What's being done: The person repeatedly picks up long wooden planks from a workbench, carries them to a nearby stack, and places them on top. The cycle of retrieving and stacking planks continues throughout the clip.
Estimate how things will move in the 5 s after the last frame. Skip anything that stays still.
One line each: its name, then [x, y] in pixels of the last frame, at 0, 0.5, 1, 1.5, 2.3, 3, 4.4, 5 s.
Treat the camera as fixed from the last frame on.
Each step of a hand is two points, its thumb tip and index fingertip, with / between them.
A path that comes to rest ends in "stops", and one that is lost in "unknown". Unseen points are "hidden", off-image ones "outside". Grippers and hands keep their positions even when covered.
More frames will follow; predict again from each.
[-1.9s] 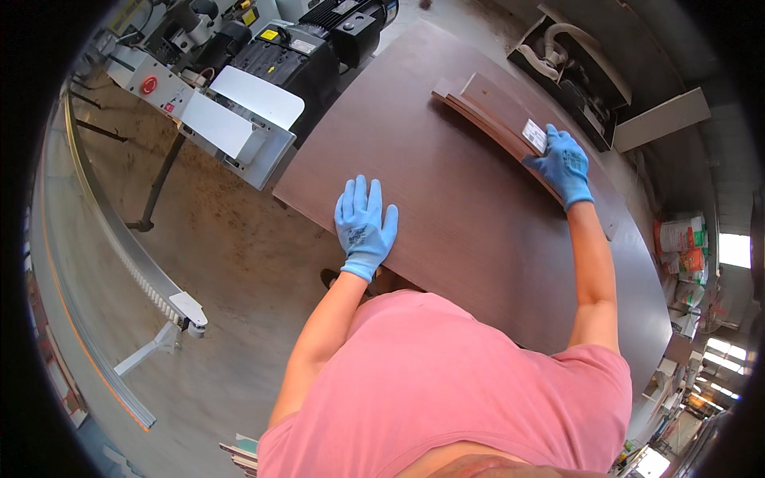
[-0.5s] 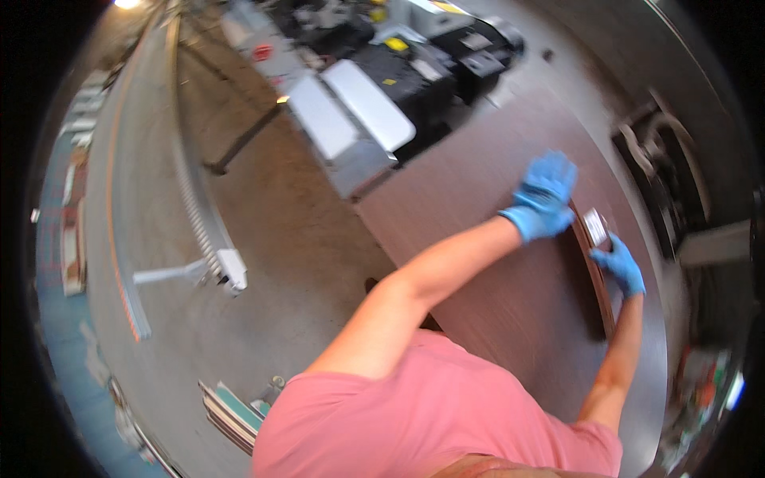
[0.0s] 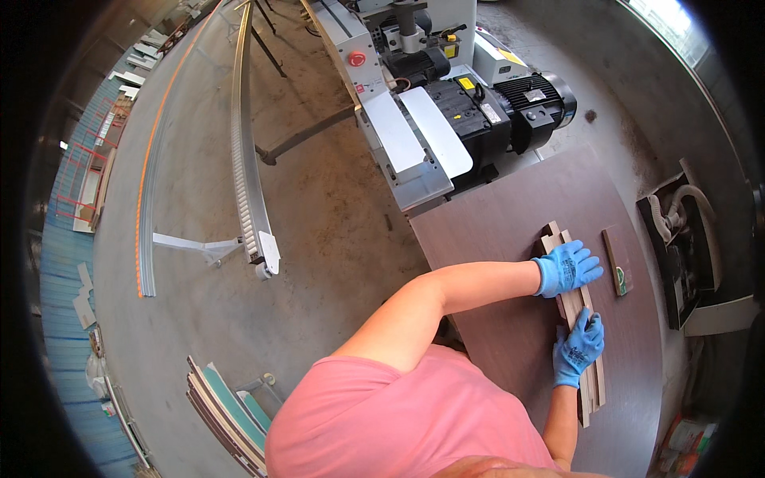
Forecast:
bundle of brown planks: [576, 317] [570, 326] [571, 333] [574, 331] [571, 329] [569, 328] [579, 338] [579, 338]
short brown wooden strip: hidden hidden hidden hidden [339, 63] [350, 115] [636, 272] [610, 256]
left hand: [565, 284]/[589, 273] [560, 283]/[577, 254] [550, 248]/[549, 229] [546, 253]/[547, 226] [550, 260]/[550, 233] [334, 123]/[324, 140] [525, 309]/[537, 309] [472, 318]/[480, 316]
right hand: [564, 329]/[592, 306] [557, 339]/[588, 317] [552, 342]/[587, 316] [585, 374]/[621, 372] [553, 342]/[594, 315] [559, 334]/[591, 309] [621, 278]/[629, 269] [612, 261]/[626, 250]

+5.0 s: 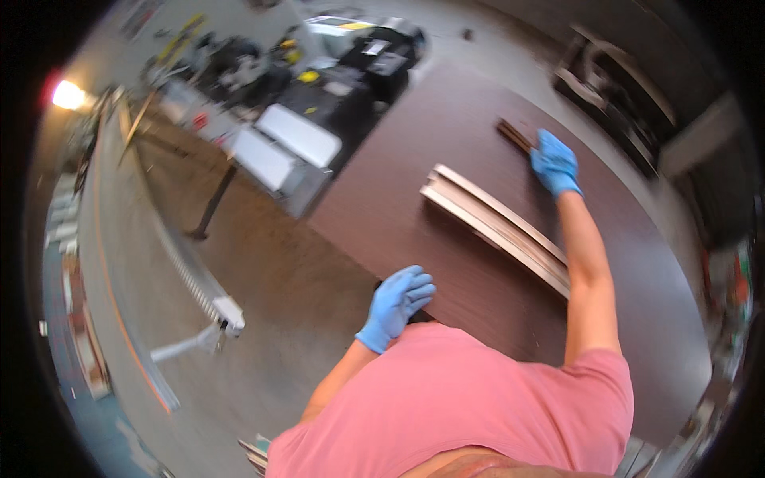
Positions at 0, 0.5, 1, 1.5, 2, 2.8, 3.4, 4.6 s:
bundle of brown planks: [502, 225] [515, 234] [521, 235] [510, 244] [477, 259] [487, 257] [373, 300] outside
left hand: [409, 275]/[420, 269] [360, 272]/[374, 265] [344, 270]/[358, 264] [329, 271]/[344, 265] [321, 264]/[334, 258] [307, 268]/[318, 262] [368, 336]/[363, 310] outside
right hand: [535, 150]/[544, 132] [508, 259]/[522, 204] [513, 253]/[528, 209] [512, 269]/[525, 227] [485, 287]/[490, 243] [497, 283]/[502, 237] [374, 308]/[357, 262] outside

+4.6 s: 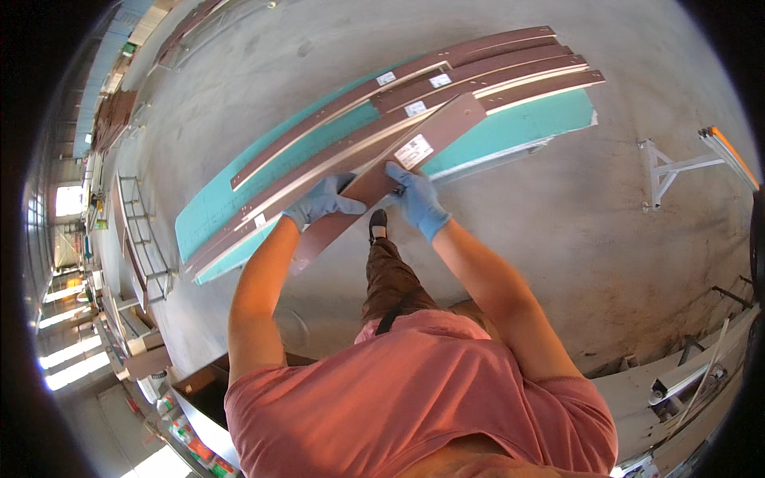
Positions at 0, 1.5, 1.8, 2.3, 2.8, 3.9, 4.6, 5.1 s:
bundle of brown planks: [382, 177] [326, 147] [327, 146] [324, 142] [324, 140] [323, 128] hidden hidden
left hand: [364, 213]/[364, 179] [308, 167]/[302, 149] [316, 165]/[309, 141] [316, 163]/[310, 140] [339, 112]/[337, 109] [305, 135]/[303, 116] [469, 233]/[473, 209] [628, 322]/[644, 306]
right hand: [389, 165]/[388, 157] [326, 145]/[326, 150] [326, 145]/[328, 153] [325, 130]/[324, 139] [329, 130]/[330, 144] [336, 136]/[343, 138] [630, 399]/[631, 409] [660, 424]/[646, 428]

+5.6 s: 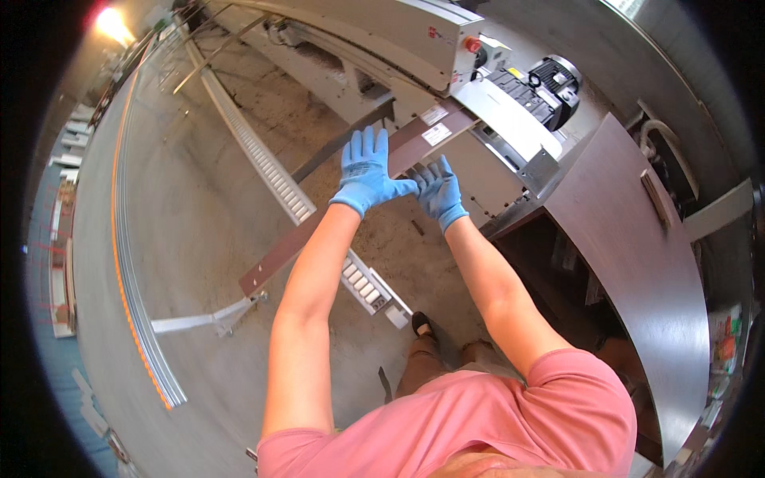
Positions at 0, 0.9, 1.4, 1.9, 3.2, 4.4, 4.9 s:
narrow brown wooden strip: [345, 235] [345, 235] [345, 235] [345, 235] [335, 322] [625, 252] [668, 231]
brown plank with drilled holes: [353, 197] [356, 184] [251, 345] [294, 391] [284, 366] [326, 176] [338, 216]
brown plank with drilled holes: [218, 51] [218, 51] [218, 51] [218, 51] [218, 51] [331, 180] [347, 220]
left hand: [409, 184]/[380, 129] [408, 171]/[398, 149] [285, 367]/[264, 358] [314, 396]/[309, 399] [302, 369]/[292, 373] [329, 191]/[326, 157] [324, 241]/[324, 214]
right hand: [443, 156]/[427, 155] [437, 238]/[432, 242] [420, 324]/[425, 318] [346, 310]/[352, 300] [338, 332]/[344, 317] [620, 279]/[640, 261] [663, 238]/[674, 229]

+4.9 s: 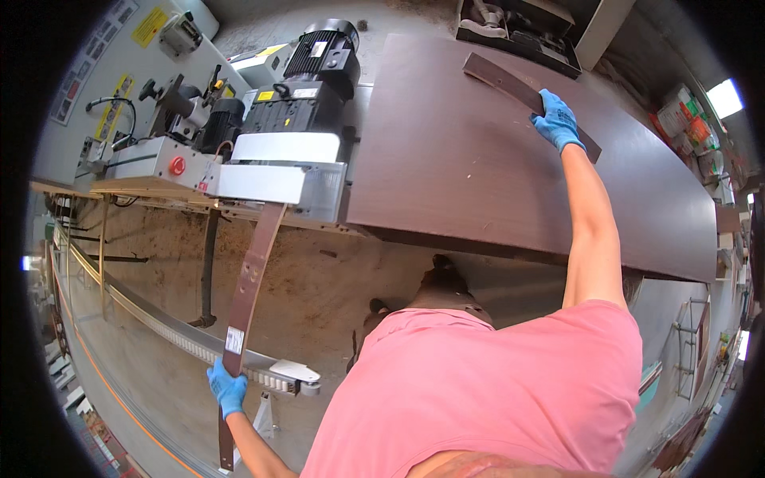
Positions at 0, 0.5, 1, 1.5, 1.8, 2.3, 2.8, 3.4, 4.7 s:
narrow brown wooden strip: [534, 102] [521, 119] [523, 111] [523, 111] [523, 111] [523, 111] [523, 111] [523, 111] hidden
brown plank with drilled holes: [235, 347] [305, 384] [388, 328] [425, 371] [416, 388] [388, 399] [351, 422] [355, 430] [424, 450]
brown plank with drilled holes: [239, 349] [303, 391] [383, 332] [431, 348] [422, 363] [397, 377] [364, 410] [361, 422] [427, 418]
brown plank with drilled holes: [103, 253] [103, 253] [103, 253] [103, 253] [103, 253] [103, 253] [103, 253] [202, 290] [429, 446]
left hand: [238, 374]/[224, 358] [326, 425]/[301, 412] [406, 376]/[378, 361] [456, 379]/[417, 372] [447, 393]/[414, 391] [417, 402]/[391, 405] [367, 420]/[348, 429] [374, 424]/[365, 436] [441, 454]/[432, 461]
right hand: [534, 114]/[541, 94] [528, 119]/[526, 100] [450, 196]/[414, 170] [420, 324]/[386, 343] [394, 365]/[381, 385] [367, 387]/[362, 400] [264, 317]/[264, 315] [200, 241]/[208, 239] [400, 434]/[402, 436]

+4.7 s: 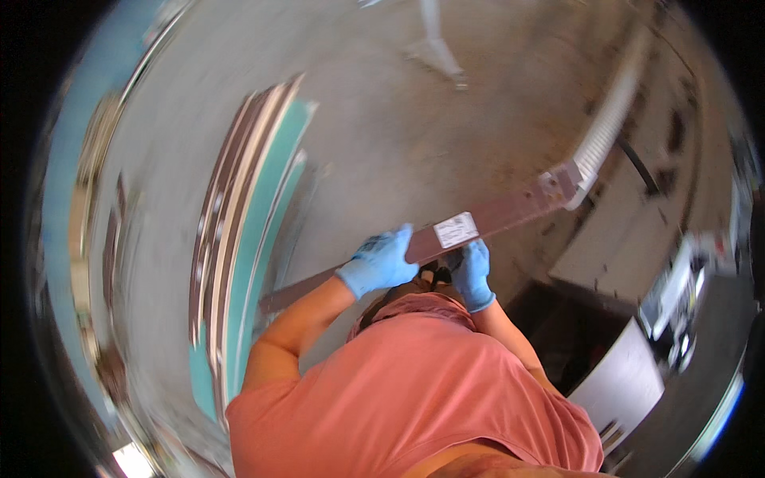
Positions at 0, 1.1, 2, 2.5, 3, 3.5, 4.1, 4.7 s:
brown plank with drilled holes: [424, 244] [264, 231] [273, 164] stops
brown plank with drilled holes: [426, 250] [285, 239] [285, 173] [282, 166] [282, 166] [278, 173] hidden hidden
brown plank with drilled holes: [428, 253] [275, 237] [276, 167] [274, 160] [275, 160] [268, 164] hidden hidden
left hand: [414, 263]/[402, 242] [281, 248]/[275, 238] [294, 178]/[282, 176] [287, 173]/[279, 171] [284, 172]/[275, 168] [275, 200]/[261, 189] [274, 199]/[265, 191] [306, 197]/[295, 183]
right hand: [466, 235]/[453, 230] [289, 218]/[298, 221] [282, 162]/[290, 171] [282, 158]/[288, 166] [285, 159]/[291, 166] [284, 157]/[289, 163] [334, 213]/[345, 218] [442, 206]/[441, 210]

